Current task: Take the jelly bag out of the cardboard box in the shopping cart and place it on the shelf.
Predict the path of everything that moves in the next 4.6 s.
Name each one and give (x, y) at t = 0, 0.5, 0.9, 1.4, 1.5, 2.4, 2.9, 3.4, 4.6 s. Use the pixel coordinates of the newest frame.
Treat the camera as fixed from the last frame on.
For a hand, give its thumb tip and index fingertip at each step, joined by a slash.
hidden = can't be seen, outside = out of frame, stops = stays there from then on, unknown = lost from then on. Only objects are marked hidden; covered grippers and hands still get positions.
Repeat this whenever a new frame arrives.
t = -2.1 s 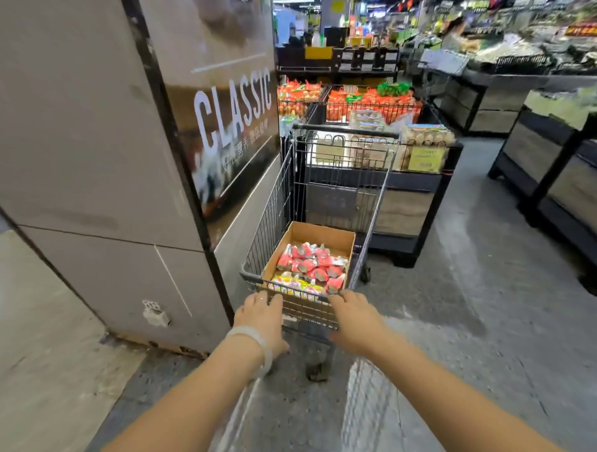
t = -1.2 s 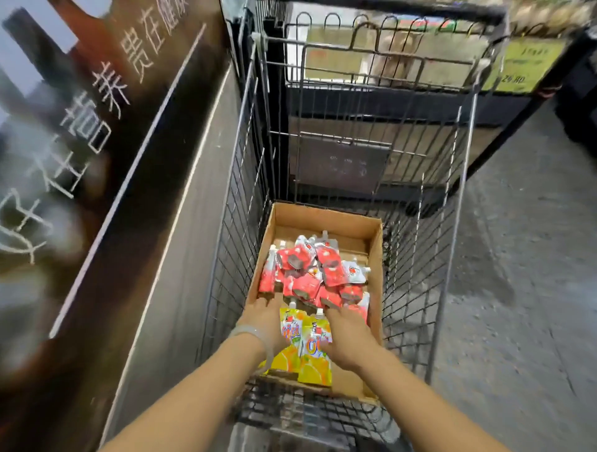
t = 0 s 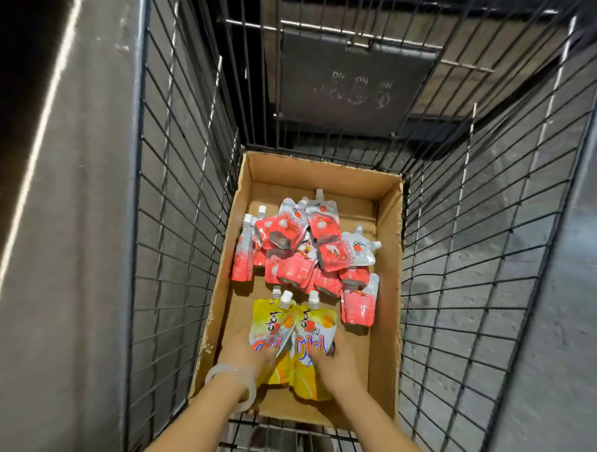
yellow jelly pouch: (271, 337) (255, 331) outside hidden hidden hidden hidden hidden hidden
yellow jelly pouch: (314, 349) (325, 315) outside hidden hidden hidden hidden hidden hidden
left hand: (274, 349)/(266, 340) (275, 340)/(255, 312) outside unknown
right hand: (309, 350)/(314, 332) (326, 316)/(325, 297) outside/(488, 386) unknown

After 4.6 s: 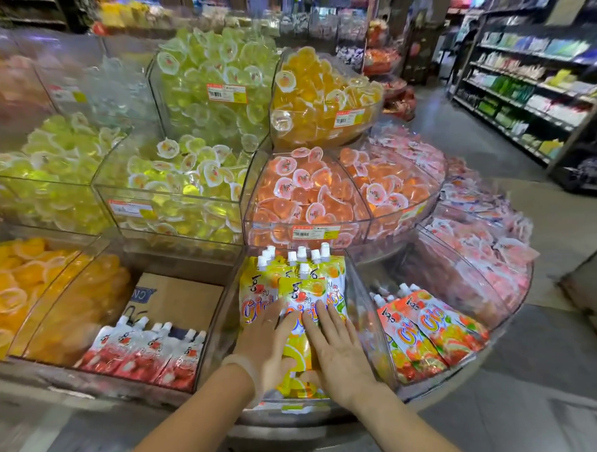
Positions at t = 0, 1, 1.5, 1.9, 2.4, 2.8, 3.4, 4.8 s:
left hand: (299, 352)/(300, 301) outside outside outside outside outside outside outside
right hand: (294, 406)/(311, 329) outside outside outside outside outside outside outside

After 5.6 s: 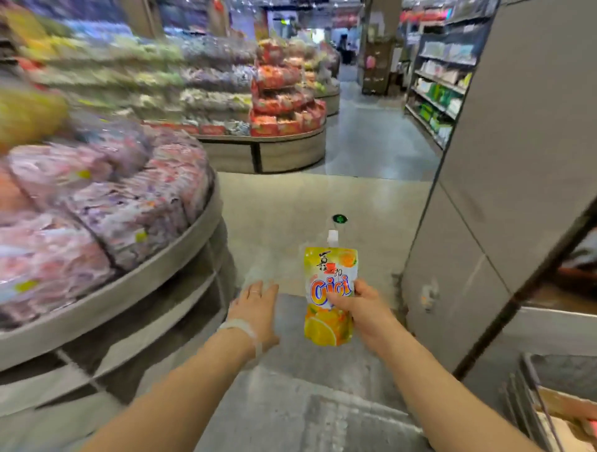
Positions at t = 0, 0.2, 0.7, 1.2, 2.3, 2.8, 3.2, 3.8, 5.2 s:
yellow jelly pouch: (330, 294) (181, 304) outside outside outside outside outside outside hidden
left hand: (283, 332)/(275, 276) (135, 350)/(128, 291) outside outside outside outside outside outside outside
right hand: (323, 299)/(326, 286) (175, 310)/(179, 293) outside outside outside outside outside outside outside

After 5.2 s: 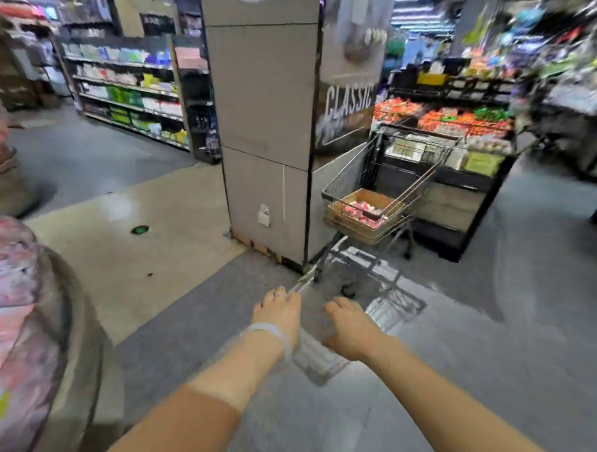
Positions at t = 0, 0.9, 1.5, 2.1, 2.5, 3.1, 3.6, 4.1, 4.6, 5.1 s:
red and silver jelly pouch: hidden hidden (367, 206) (367, 206) (369, 206) (358, 207) (364, 169) (338, 155) (282, 175) (219, 311)
red and silver jelly pouch: hidden hidden (381, 217) (381, 217) (382, 217) (367, 208) (375, 170) (352, 153) (289, 172) (211, 287)
left hand: (294, 331)/(294, 288) (349, 197)/(350, 183) (360, 180)/(362, 175) (359, 199)/(362, 198) (368, 207)/(365, 206) (360, 207)/(356, 210) (366, 175)/(365, 172) (341, 162)/(338, 159) (285, 185)/(280, 179) (232, 305)/(203, 313)
right hand: (319, 339)/(323, 306) (367, 199)/(370, 191) (368, 184)/(373, 180) (367, 207)/(374, 213) (376, 214)/(391, 222) (364, 209)/(366, 209) (374, 173)/(374, 172) (351, 158)/(348, 156) (290, 180)/(283, 174) (220, 298)/(200, 290)

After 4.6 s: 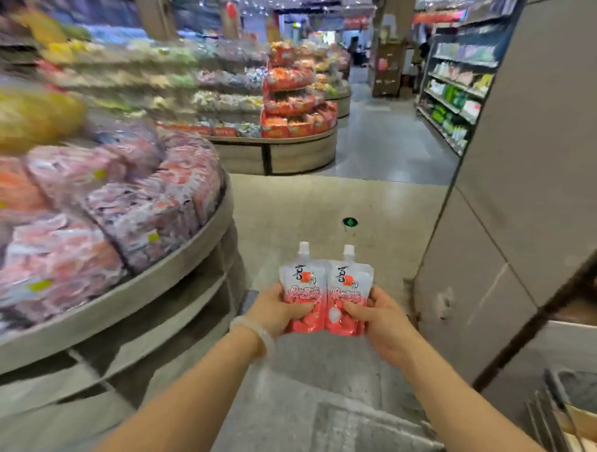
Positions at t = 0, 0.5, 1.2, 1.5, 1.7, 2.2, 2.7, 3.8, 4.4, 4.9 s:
red and silver jelly pouch: (303, 294) outside outside outside outside outside outside outside outside outside
red and silver jelly pouch: (348, 296) outside outside outside outside outside outside outside stops
left hand: (313, 311)/(313, 296) outside outside outside outside outside outside outside outside outside
right hand: (341, 311)/(343, 289) outside outside outside outside outside outside outside outside outside

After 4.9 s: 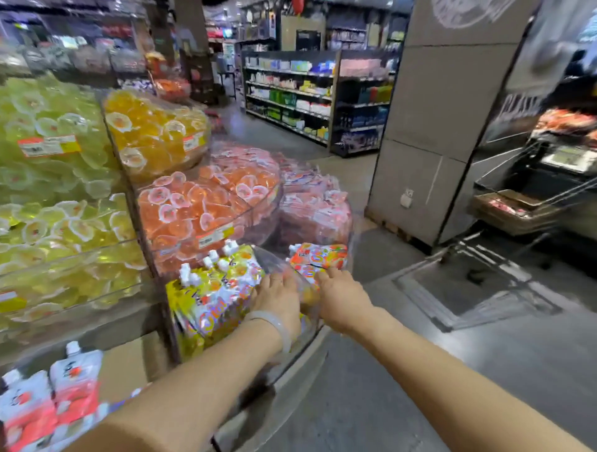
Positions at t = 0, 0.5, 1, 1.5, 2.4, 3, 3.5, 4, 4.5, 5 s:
pink cartoon jelly pouch: hidden hidden hidden hidden (507, 213) (507, 213) (510, 214) (509, 213) (517, 188) (514, 167)
red and silver jelly pouch: hidden hidden hidden hidden (531, 224) (531, 224) (531, 224) (524, 218) (532, 190) (532, 166)
left hand: (299, 308)/(288, 274) (486, 308)/(484, 275) (508, 233)/(507, 217) (512, 195)/(512, 185) (516, 171)/(516, 168) (509, 193)/(507, 192) (511, 212)/(503, 212) (509, 212)/(504, 211) (523, 186)/(514, 191) (518, 169)/(513, 167)
right hand: (316, 299)/(316, 274) (517, 325)/(521, 301) (529, 241)/(534, 229) (540, 199)/(540, 193) (529, 180)/(530, 178) (531, 198)/(533, 201) (530, 219)/(536, 225) (521, 212)/(524, 218) (529, 187)/(530, 187) (532, 165)/(531, 162)

